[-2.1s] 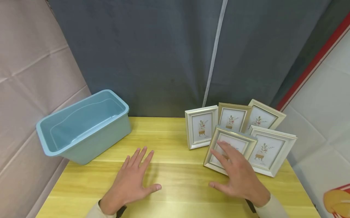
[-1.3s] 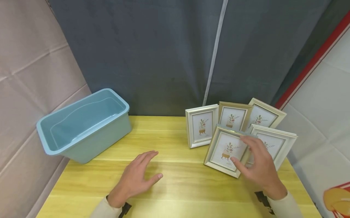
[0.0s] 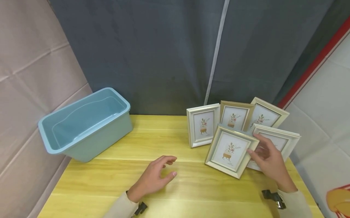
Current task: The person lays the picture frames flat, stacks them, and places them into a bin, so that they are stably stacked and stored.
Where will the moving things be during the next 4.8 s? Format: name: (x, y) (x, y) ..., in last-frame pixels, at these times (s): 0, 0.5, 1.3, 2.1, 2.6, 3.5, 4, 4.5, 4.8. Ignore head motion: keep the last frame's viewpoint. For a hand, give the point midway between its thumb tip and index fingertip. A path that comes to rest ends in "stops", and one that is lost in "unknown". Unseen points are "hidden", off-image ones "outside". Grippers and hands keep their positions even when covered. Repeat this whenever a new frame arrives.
cream picture frame with grey-green inner border: (231, 151) (227, 154) (205, 163) (198, 164) (197, 160) (196, 154) (194, 159) (191, 168) (188, 170)
left hand: (176, 167) (177, 166) (189, 159) (184, 164) (177, 165) (173, 161) (168, 160) (165, 160) (163, 159)
right hand: (253, 145) (251, 147) (229, 150) (221, 151) (221, 151) (222, 155) (218, 156) (210, 159) (208, 161)

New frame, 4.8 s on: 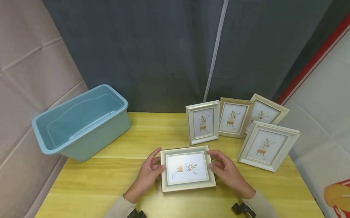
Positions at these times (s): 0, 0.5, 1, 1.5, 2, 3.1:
right hand: (208, 159) (205, 164) (205, 165) (205, 166) (205, 163) (220, 118)

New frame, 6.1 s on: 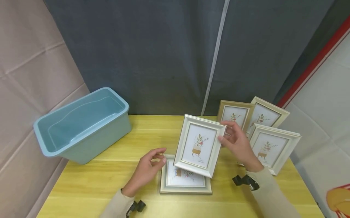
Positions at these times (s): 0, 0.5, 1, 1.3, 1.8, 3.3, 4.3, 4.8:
white picture frame with gold trim: (199, 145) (194, 158) (192, 162) (194, 161) (194, 158) (195, 150) (190, 164) (188, 167)
left hand: (166, 155) (174, 151) (180, 155) (181, 158) (178, 160) (167, 154) (164, 155) (164, 158)
right hand: (221, 131) (217, 140) (215, 146) (217, 145) (216, 144) (220, 151) (211, 155) (209, 159)

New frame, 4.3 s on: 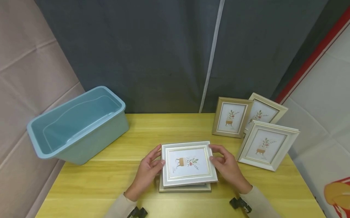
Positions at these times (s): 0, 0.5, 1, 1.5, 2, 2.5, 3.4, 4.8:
white picture frame with gold trim: (189, 163) (187, 165) (185, 167) stops
right hand: (210, 153) (208, 157) (205, 160) (205, 162) (205, 162) (206, 162) (221, 151) (293, 131)

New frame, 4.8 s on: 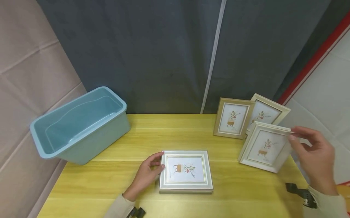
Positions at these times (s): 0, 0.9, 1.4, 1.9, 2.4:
wide white picture frame with gold trim: (268, 147) (269, 147) (268, 149) (262, 151) (253, 148)
right hand: (296, 133) (293, 136) (293, 138) (289, 141) (281, 139)

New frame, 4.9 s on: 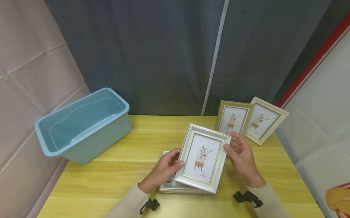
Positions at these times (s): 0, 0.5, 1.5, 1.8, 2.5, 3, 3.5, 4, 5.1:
wide white picture frame with gold trim: (203, 157) (203, 154) (199, 143) (198, 146) (196, 159) (191, 164) (188, 166) (187, 167) (187, 169)
left hand: (185, 157) (182, 157) (172, 151) (169, 150) (167, 151) (165, 151) (163, 152) (163, 153) (163, 155)
right hand: (226, 141) (228, 139) (227, 142) (225, 145) (217, 148) (214, 154) (209, 159) stops

